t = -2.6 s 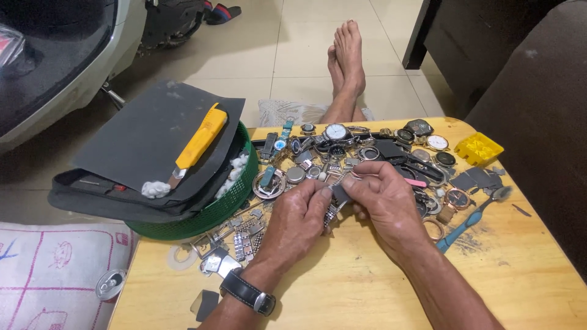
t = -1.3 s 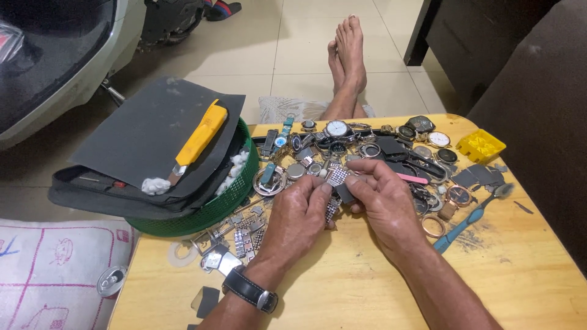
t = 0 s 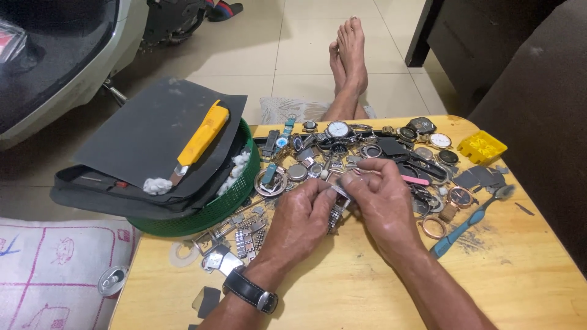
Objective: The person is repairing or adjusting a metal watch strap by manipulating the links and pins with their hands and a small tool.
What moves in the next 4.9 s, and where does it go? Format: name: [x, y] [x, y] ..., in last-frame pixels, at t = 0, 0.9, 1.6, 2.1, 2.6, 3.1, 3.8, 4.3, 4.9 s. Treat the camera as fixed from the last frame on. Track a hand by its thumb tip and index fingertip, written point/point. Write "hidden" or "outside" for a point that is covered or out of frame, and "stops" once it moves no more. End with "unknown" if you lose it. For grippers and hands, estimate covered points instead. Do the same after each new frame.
small dark gray sandpaper piece: [343, 187] [343, 182] [346, 199] [348, 186] [343, 198] [344, 191] stops
left hand: [328, 192]/[336, 199] [332, 193]/[335, 201] [331, 192]/[333, 203] [332, 193]/[335, 203] [331, 194]/[339, 204] [333, 196]/[342, 206] [336, 197]/[342, 207] [335, 190]/[336, 207] [338, 195]/[336, 211]
right hand: [347, 178]/[359, 165] [346, 177]/[352, 168] [345, 188]/[361, 159] [350, 180]/[358, 165] [340, 180]/[353, 166] [344, 179]/[354, 170] [346, 179]/[351, 171] [346, 178]/[347, 165] [346, 180]/[350, 171]

